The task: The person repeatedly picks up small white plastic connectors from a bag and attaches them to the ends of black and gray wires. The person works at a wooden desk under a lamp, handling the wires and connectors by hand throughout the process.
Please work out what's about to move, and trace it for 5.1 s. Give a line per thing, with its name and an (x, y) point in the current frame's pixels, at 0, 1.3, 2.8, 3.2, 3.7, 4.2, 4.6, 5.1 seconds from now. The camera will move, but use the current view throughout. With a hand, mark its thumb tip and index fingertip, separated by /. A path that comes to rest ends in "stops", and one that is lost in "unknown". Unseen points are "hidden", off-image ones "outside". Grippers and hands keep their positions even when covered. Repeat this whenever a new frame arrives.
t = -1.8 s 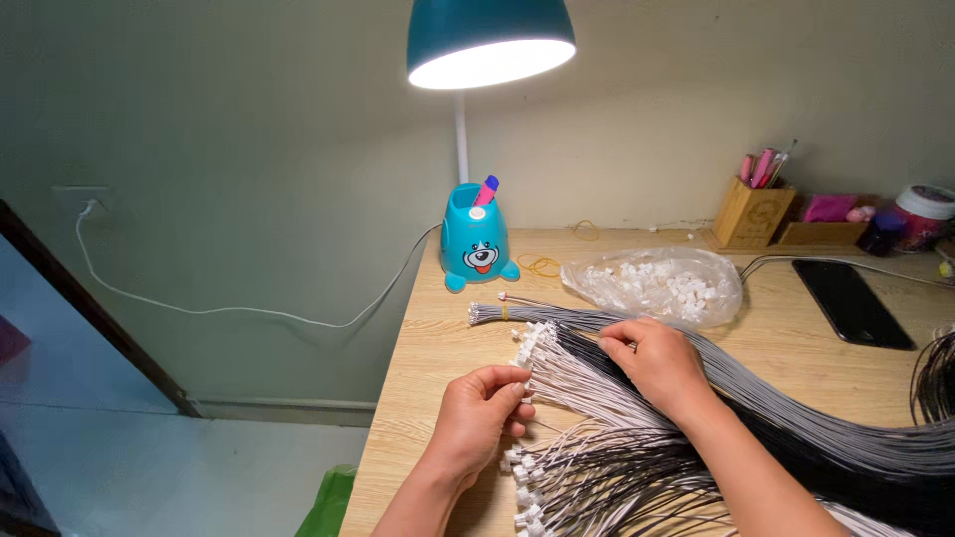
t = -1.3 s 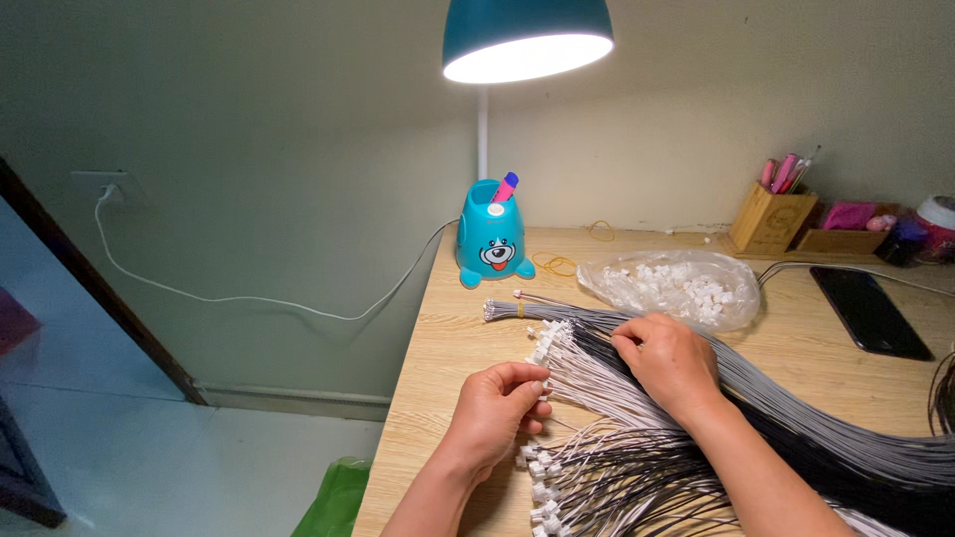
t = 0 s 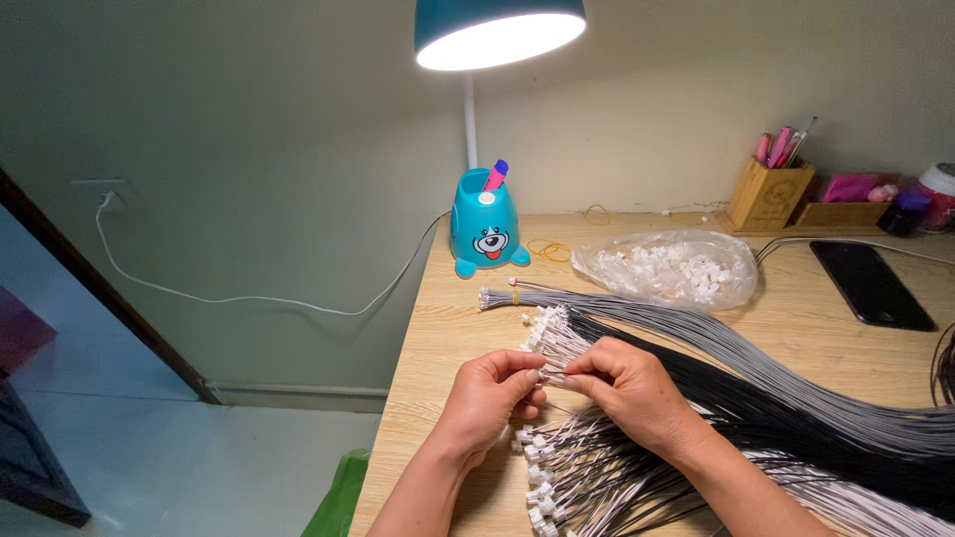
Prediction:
white wire with connector: hidden hidden (515, 391) (521, 387) (537, 370) stops
thin black wire: hidden hidden hidden hidden (597, 335) (574, 363) (559, 379) (558, 381)
left hand: (538, 373)/(545, 363) (541, 376)/(547, 367) (513, 398)/(517, 384) (519, 393)/(521, 392) (534, 369)/(540, 368) stops
right hand: (564, 382)/(564, 378) (571, 387)/(571, 392) (575, 394)/(564, 401) (607, 346)/(600, 346) (607, 332)/(603, 347) (584, 369)/(574, 367) (562, 382)/(566, 393) (564, 384)/(568, 391)

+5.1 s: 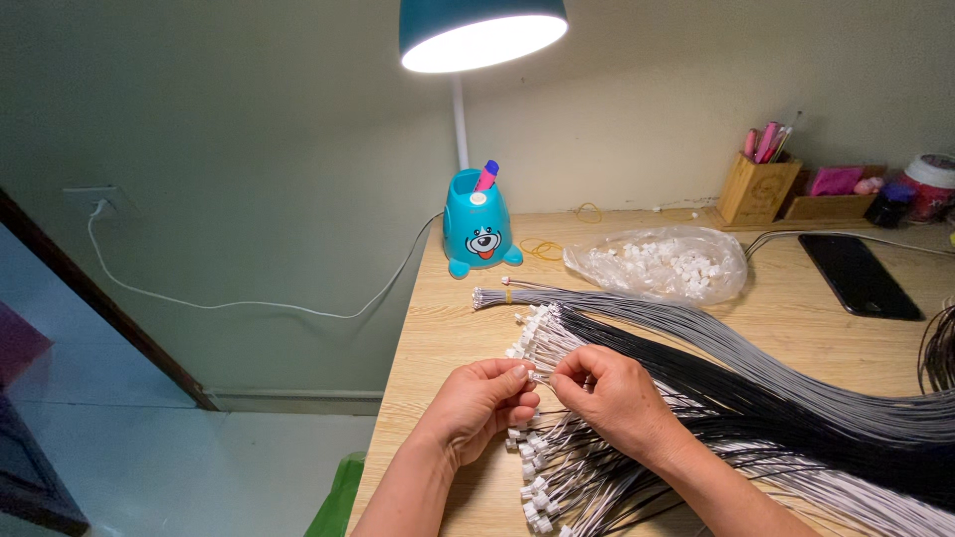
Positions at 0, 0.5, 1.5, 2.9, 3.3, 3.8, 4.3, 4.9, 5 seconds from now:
white wire with connector: (533, 373) (537, 376) (542, 379) (538, 418) hidden hidden hidden hidden hidden
thin black wire: (551, 377) (549, 381) (549, 380) (553, 416) hidden hidden hidden hidden hidden
white wire with connector: hidden hidden hidden hidden (517, 361) (525, 360) (543, 372) (538, 367) (537, 366)
left hand: (528, 371)/(532, 372) (532, 373)/(534, 372) (536, 376)/(536, 377) (532, 384)/(525, 376) (524, 375)/(525, 348) (522, 373)/(526, 364) (544, 373)/(536, 360) stops
right hand: (557, 381)/(560, 388) (559, 386)/(562, 394) (556, 386)/(557, 399) (560, 420)/(556, 423) (561, 409)/(560, 414) (560, 429)/(560, 431) (569, 388)/(569, 391) (671, 280)/(657, 275) (656, 285)/(647, 280)

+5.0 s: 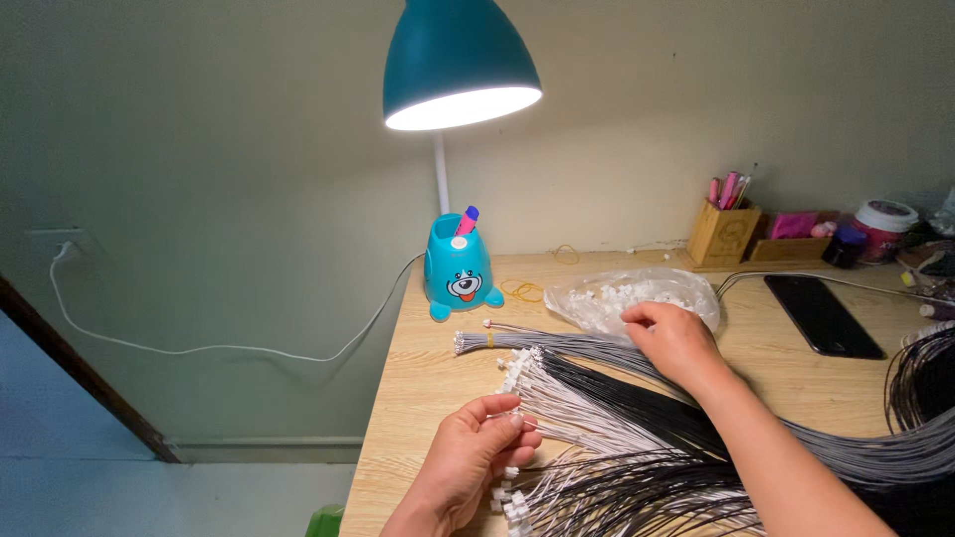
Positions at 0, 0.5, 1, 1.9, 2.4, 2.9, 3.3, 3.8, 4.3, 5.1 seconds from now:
white wire with connector: (519, 415) (531, 423) (526, 419) (529, 420) (529, 419) (533, 422) (537, 430) (520, 474) hidden hidden
thin black wire: hidden (571, 374) (580, 363) (551, 420) (552, 419) (550, 424) (546, 430) (539, 471) hidden hidden
white wire with connector: hidden hidden hidden hidden hidden hidden hidden hidden (514, 428) (519, 406)
left hand: (523, 418)/(519, 404) (531, 423)/(531, 415) (526, 418)/(530, 416) (525, 419)/(529, 416) (525, 420)/(530, 415) (527, 424)/(530, 417) (533, 429)/(536, 426) (504, 439)/(511, 422) (517, 436)/(514, 432) (520, 413)/(518, 413)
right hand: (633, 328)/(625, 322) (579, 376)/(584, 395) (586, 366)/(590, 376) (555, 424)/(560, 438) (557, 423)/(564, 443) (559, 428)/(566, 440) (549, 432)/(556, 444) (547, 475)/(543, 476) (548, 476)/(544, 477) (555, 415)/(549, 416)

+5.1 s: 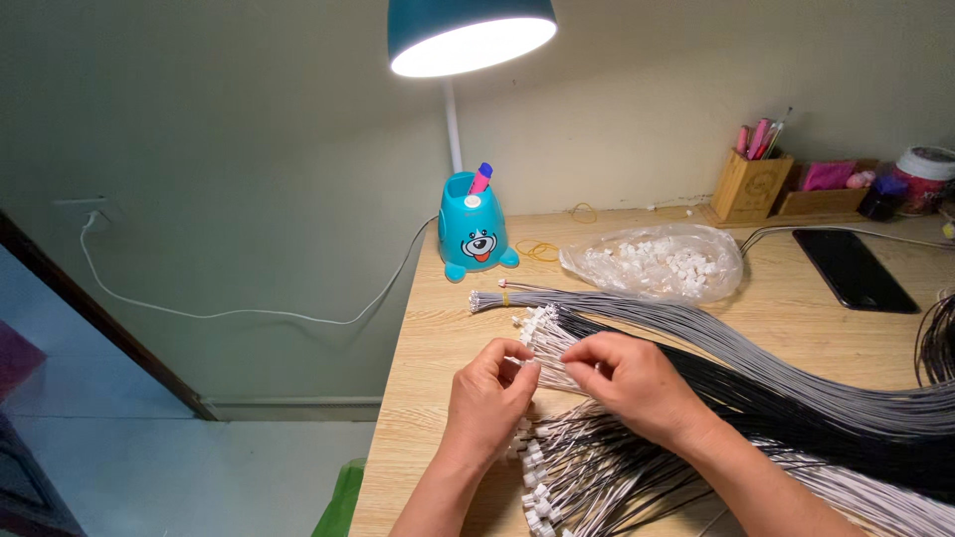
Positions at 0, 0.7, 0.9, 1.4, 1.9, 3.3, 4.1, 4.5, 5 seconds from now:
white wire with connector: (534, 359) (532, 357) (538, 357) (531, 353) (533, 358) (531, 358) (539, 365) (542, 392) (538, 422)
thin black wire: hidden (595, 334) (594, 329) (568, 365) (565, 367) (566, 369) (551, 374) (555, 387) (557, 414)
left hand: (535, 366)/(533, 366) (533, 362)/(530, 356) (538, 363)/(533, 355) (530, 362)/(533, 352) (526, 360)/(533, 355) (528, 362)/(533, 357) (534, 365)/(537, 359) (537, 393)/(537, 375) (518, 379)/(521, 365)
right hand: (571, 368)/(564, 370) (602, 333)/(604, 346) (598, 331)/(600, 341) (571, 368)/(574, 377) (567, 372)/(572, 382) (568, 373)/(575, 387) (559, 378)/(562, 390) (556, 387)/(573, 407) (563, 416)/(565, 402)

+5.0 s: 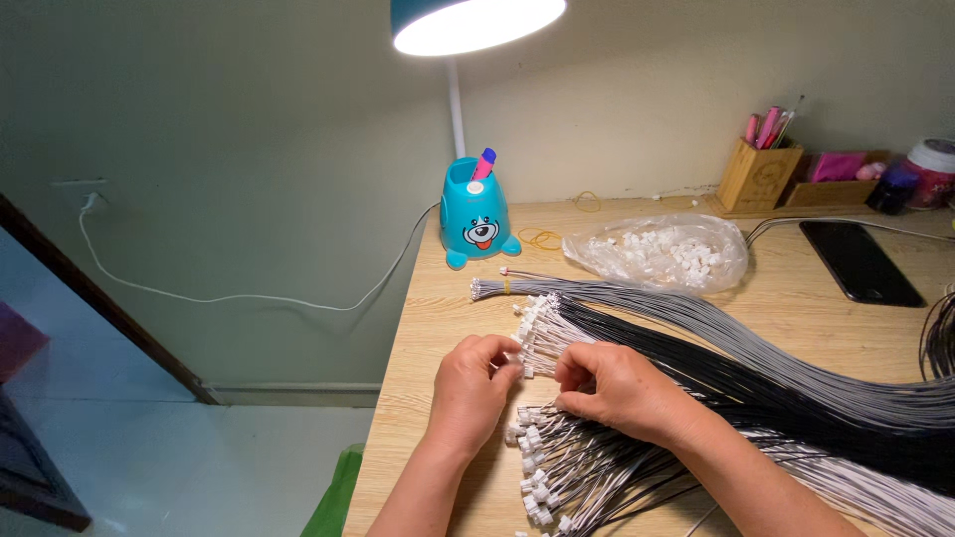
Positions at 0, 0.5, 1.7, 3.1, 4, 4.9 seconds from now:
white wire with connector: hidden (514, 348) (525, 336) (532, 345) stops
thin black wire: hidden hidden (593, 321) (557, 353) stops
left hand: (518, 367)/(521, 353) (515, 352)/(518, 340) (517, 338)/(520, 330) (525, 347)/(529, 337) stops
right hand: (563, 405)/(565, 391) (562, 394)/(565, 387) (600, 318)/(602, 333) (560, 356)/(563, 368) (573, 358)/(580, 370) (564, 358)/(570, 359)

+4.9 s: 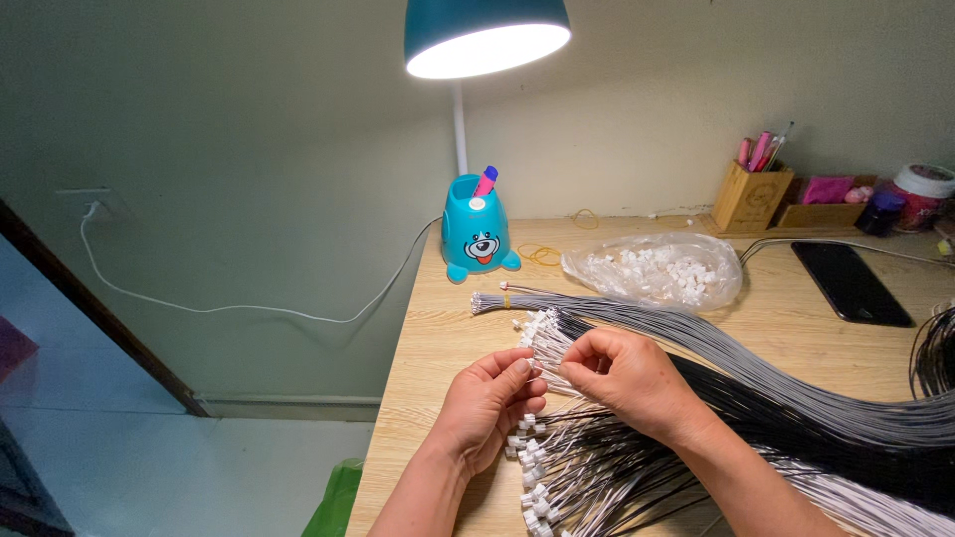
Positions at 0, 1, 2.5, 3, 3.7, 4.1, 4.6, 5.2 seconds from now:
white wire with connector: (536, 362) (538, 364) (544, 414) (541, 421) hidden hidden hidden hidden
thin black wire: (560, 367) (555, 370) (566, 405) (566, 413) hidden hidden hidden hidden
white wire with connector: hidden hidden hidden (514, 373) (551, 376) (541, 365) stops
thin black wire: hidden hidden hidden hidden (586, 343) (594, 327) (598, 335) (564, 362)
left hand: (530, 365)/(532, 354) (532, 366)/(535, 357) (528, 424)/(536, 411) (514, 377)/(513, 363) (550, 374)/(542, 372) (539, 366)/(540, 362) (540, 368)/(543, 365) (530, 364)/(536, 363)
right hand: (563, 372)/(569, 374) (569, 374)/(570, 379) (570, 401)/(571, 398) (573, 411)/(576, 418) (593, 341)/(592, 357) (605, 333)/(603, 343) (600, 334)/(600, 340) (564, 367)/(566, 376)

